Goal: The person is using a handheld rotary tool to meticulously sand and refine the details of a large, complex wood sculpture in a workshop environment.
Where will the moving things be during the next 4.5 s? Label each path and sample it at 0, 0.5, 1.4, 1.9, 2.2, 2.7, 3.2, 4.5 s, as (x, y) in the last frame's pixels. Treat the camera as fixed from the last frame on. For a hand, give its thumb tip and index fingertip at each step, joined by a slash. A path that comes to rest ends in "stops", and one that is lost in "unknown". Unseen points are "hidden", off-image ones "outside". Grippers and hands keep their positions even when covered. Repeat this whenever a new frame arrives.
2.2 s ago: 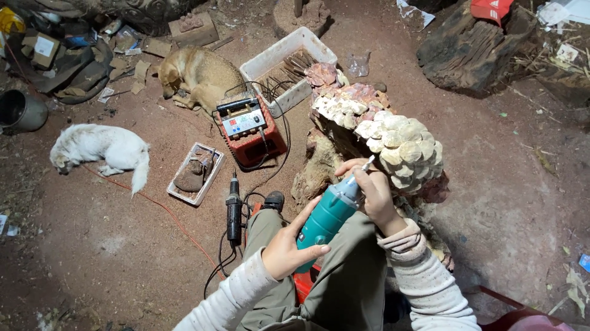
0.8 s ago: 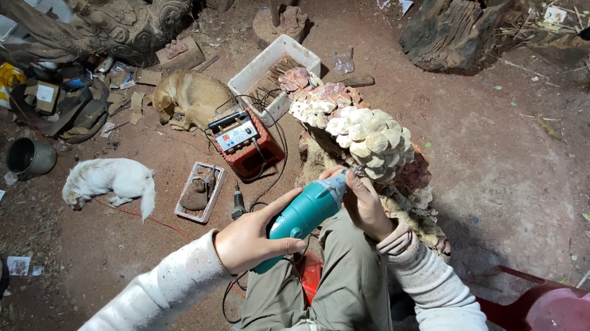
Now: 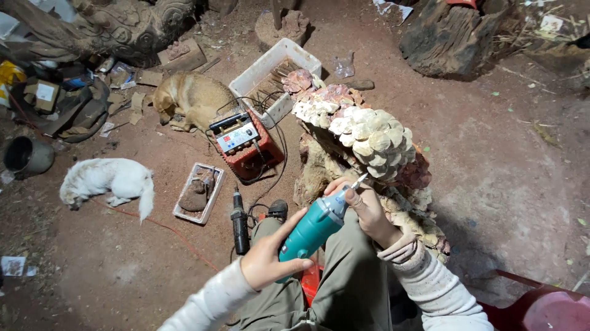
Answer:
teal rotary tool: (313, 229) (320, 226) (311, 220) (347, 238) (356, 237) (354, 237) (351, 237) (345, 235)
left hand: (310, 264)/(304, 209) (314, 264)/(314, 207) (305, 255)/(305, 195) (351, 273)/(333, 222) (366, 267)/(342, 221) (365, 265)/(340, 221) (363, 265)/(336, 221) (357, 263)/(330, 217)
right hand: (348, 190)/(327, 196) (362, 197)/(338, 204) (355, 188)/(327, 191) (376, 198)/(355, 210) (377, 192)/(360, 204) (374, 191)/(357, 204) (369, 190)/(353, 204) (358, 183)/(347, 200)

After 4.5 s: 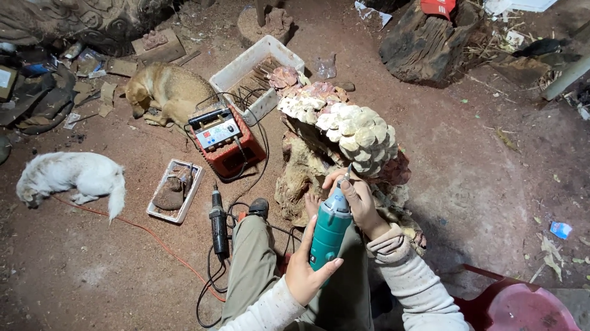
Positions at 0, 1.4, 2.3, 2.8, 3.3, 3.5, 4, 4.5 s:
teal rotary tool: (329, 233) (346, 240) (337, 242) (345, 258) (332, 304) (336, 329) outside outside
left hand: (340, 260)/(314, 216) (355, 266)/(329, 221) (347, 267)/(320, 224) (354, 287)/(326, 232) outside/(329, 276) outside/(335, 300) outside outside/(300, 330)
right hand: (343, 181)/(332, 198) (363, 191)/(350, 210) (347, 189)/(333, 200) (353, 197)/(344, 215) (372, 263)/(350, 271) (381, 298)/(359, 305) outside outside

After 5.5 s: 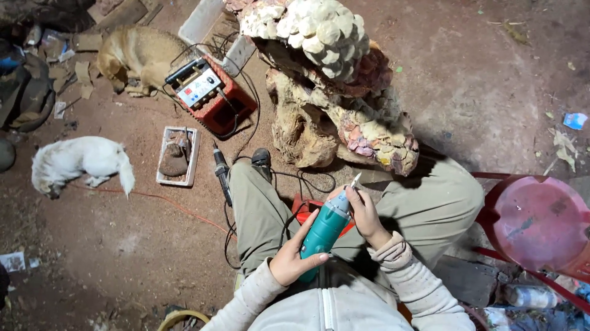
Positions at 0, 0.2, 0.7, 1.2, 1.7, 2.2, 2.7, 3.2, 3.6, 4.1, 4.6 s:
teal rotary tool: (325, 231) (327, 220) (331, 209) (335, 212) (337, 211) (332, 207) (325, 200) (320, 200) (328, 199) (330, 204) (336, 204)
left hand: (327, 256)/(316, 211) (330, 244)/(319, 202) (338, 223)/(324, 186) (342, 224)/(329, 188) (343, 222)/(328, 189) (340, 224)/(328, 184) (332, 216)/(325, 175) (327, 215)/(319, 178) (332, 219)/(327, 177) (336, 224)/(327, 184) (344, 226)/(331, 184)
right hand: (348, 186)/(331, 201) (350, 177)/(333, 192) (342, 162)/(335, 179) (350, 167)/(339, 183) (350, 166)/(339, 182) (351, 163)/(339, 178) (362, 162)/(358, 176) (346, 158)/(341, 173) (359, 161)/(350, 174) (346, 157)/(342, 175) (360, 164)/(343, 178)

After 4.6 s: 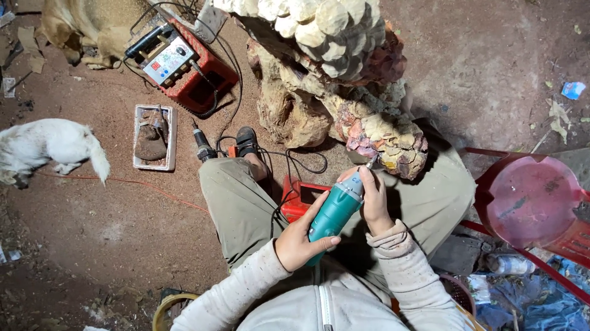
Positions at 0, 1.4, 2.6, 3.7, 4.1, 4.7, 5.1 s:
teal rotary tool: (335, 212) (347, 226) (331, 151) stops
left hand: (344, 241)/(329, 189) (349, 255)/(334, 204) (343, 182)/(323, 131) stops
right hand: (361, 166)/(341, 180) (374, 183)/(354, 197) (344, 101)/(341, 103) (348, 95)/(341, 93) (347, 94)/(338, 94) (336, 96)/(332, 99) (346, 91)/(335, 94)

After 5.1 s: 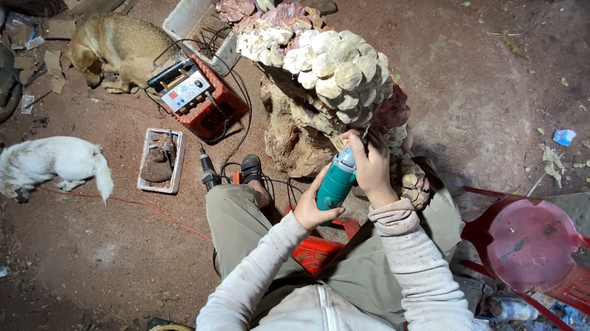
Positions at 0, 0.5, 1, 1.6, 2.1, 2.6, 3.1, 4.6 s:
teal rotary tool: (336, 183) (334, 183) (329, 188) (329, 186) (324, 184) (318, 185) (340, 180) (338, 175)
left hand: (347, 212)/(331, 165) (346, 211)/(329, 164) (339, 218)/(321, 167) (339, 220)/(322, 164) (333, 218)/(318, 162) (326, 215)/(312, 159) (354, 212)/(331, 164) (345, 209)/(327, 156)
right hand: (355, 133)/(344, 134) (351, 136)/(340, 138) (348, 139)/(335, 154) (348, 131)/(346, 161) (352, 134)/(350, 161) (347, 137)/(346, 162) (339, 131)/(344, 152) (358, 128)/(343, 149)

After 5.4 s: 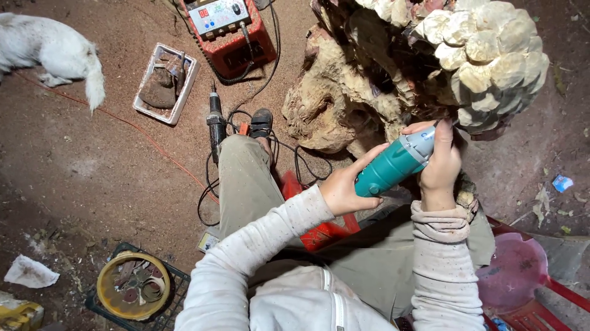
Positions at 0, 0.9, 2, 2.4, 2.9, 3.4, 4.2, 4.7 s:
teal rotary tool: (393, 164) (387, 174) (389, 181) (376, 182) (376, 172) (372, 171) (361, 165) (374, 173)
left hand: (385, 204)/(387, 144) (393, 209)/(385, 150) (393, 216)/(385, 154) (376, 212)/(369, 154) (373, 203)/(371, 147) (367, 201)/(366, 146) (354, 193)/(357, 140) (371, 205)/(367, 149)
right hand: (444, 123)/(409, 139) (422, 125)/(396, 141) (435, 133)/(402, 149) (416, 133)/(391, 146) (421, 132)/(392, 138) (419, 130)/(391, 137) (404, 124)/(381, 136) (413, 128)/(400, 140)

